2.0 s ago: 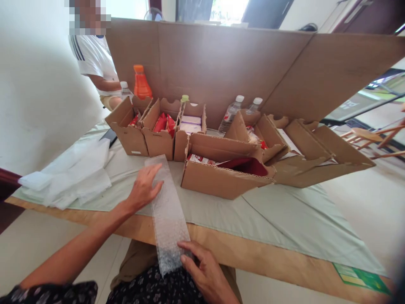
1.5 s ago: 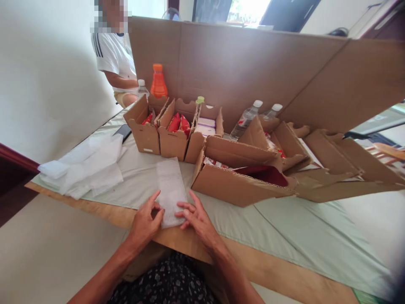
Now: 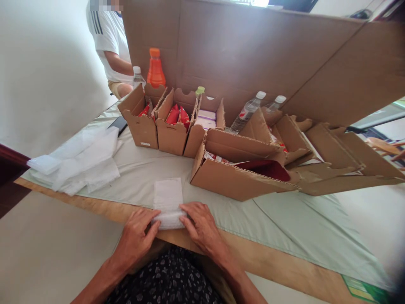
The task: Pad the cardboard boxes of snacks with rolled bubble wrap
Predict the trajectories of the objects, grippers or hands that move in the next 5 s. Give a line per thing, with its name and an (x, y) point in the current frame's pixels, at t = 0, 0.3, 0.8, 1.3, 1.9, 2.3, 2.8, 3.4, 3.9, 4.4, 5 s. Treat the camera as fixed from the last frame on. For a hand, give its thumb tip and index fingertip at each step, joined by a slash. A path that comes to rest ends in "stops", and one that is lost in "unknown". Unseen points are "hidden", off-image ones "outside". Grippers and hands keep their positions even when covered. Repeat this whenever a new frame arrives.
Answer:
bubble wrap strip: (169, 207) (168, 203) (174, 203) (175, 202) (182, 225) (263, 215) (275, 186) (229, 193) (227, 182) stops
cardboard box with dark red snack bag: (240, 169) (240, 169) (240, 169) (240, 169) (240, 169) (240, 169) (242, 177) (246, 177) (248, 171) (236, 173) (252, 175)
left hand: (158, 220)/(161, 214) (158, 211)/(159, 203) (158, 223)/(158, 217) (166, 221)/(164, 209) (189, 225)/(187, 213) (207, 198)/(217, 175) (207, 184)/(221, 180) (211, 187)/(224, 185) (215, 184)/(229, 180) (211, 183)/(199, 161) (205, 203)/(189, 176)
right hand: (185, 219)/(178, 211) (180, 221)/(172, 213) (184, 206)/(181, 201) (178, 218)/(179, 208) (201, 238)/(193, 230) (293, 225)/(286, 213) (299, 176)/(287, 174) (249, 183)/(249, 189) (253, 177)/(246, 182) (271, 198)/(267, 189) (312, 225)/(300, 210)

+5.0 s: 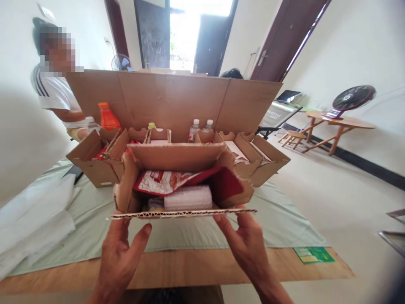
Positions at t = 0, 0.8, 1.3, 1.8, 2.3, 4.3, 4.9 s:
cardboard box with dark red snack bag: (182, 186) (200, 198) (202, 187) (189, 168) (185, 145) stops
left hand: (146, 222)/(135, 202) (172, 194)/(161, 178) (184, 185)/(177, 171) unknown
right hand: (218, 211)/(216, 202) (211, 245)/(221, 226) (203, 242)/(209, 221) (185, 217)/(182, 192) (173, 177)/(169, 161) unknown

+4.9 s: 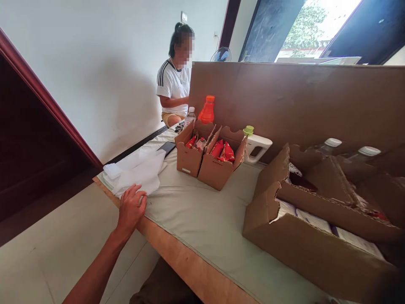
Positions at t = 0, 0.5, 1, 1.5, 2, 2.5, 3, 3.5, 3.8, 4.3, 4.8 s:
bubble wrap strip: (140, 173) (215, 239) (230, 257) (253, 282) (245, 293) (237, 284) (248, 293) (220, 265) (215, 255) (212, 262) (226, 279)
bubble wrap strip: hidden (176, 202) (174, 192) (159, 198) stops
left hand: (144, 196)/(148, 196) (231, 286)/(238, 285) (179, 219)/(185, 212) (192, 232)/(195, 221) (206, 216)/(204, 212) (189, 224)/(185, 223) (246, 303)/(255, 301) (205, 241)/(204, 226) (195, 233)/(198, 217) (195, 231)/(192, 233) (208, 257)/(202, 230)

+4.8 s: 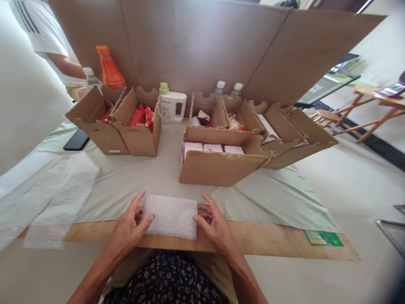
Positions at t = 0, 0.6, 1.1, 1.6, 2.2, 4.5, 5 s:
cardboard box with purple-white packs: (220, 158) (220, 158) (220, 158) (220, 158) (223, 161) (166, 155) (176, 116)
bubble wrap strip: (171, 216) (222, 140) (215, 155) (214, 153) (176, 112) stops
left hand: (151, 212)/(146, 195) (202, 150)/(212, 141) (204, 152)/(201, 157) (211, 144)/(208, 149) (202, 167)/(181, 148) unknown
right hand: (195, 214)/(199, 195) (289, 136)/(280, 122) (245, 147)/(236, 150) (240, 145)/(229, 150) (248, 168)/(249, 154) (191, 156)/(186, 146) (192, 160)/(188, 159)

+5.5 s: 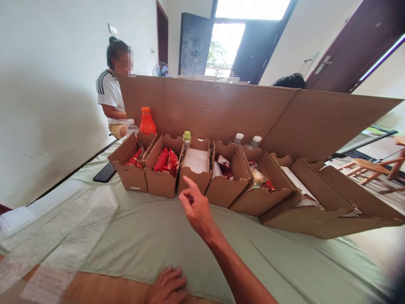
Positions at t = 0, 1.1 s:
cardboard box with red snack packets: (164, 166) (199, 239)
left hand: (178, 294)/(185, 293) (164, 261)/(152, 229)
right hand: (181, 195)/(180, 179) (232, 301)/(234, 261)

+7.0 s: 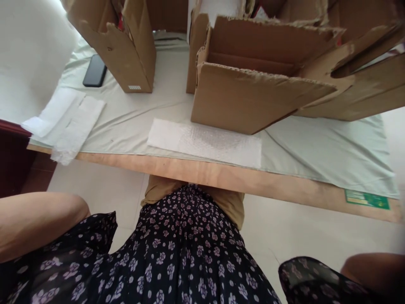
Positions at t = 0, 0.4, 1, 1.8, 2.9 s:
bubble wrap strip: (205, 143) (205, 143) (205, 143) (184, 151) (176, 132)

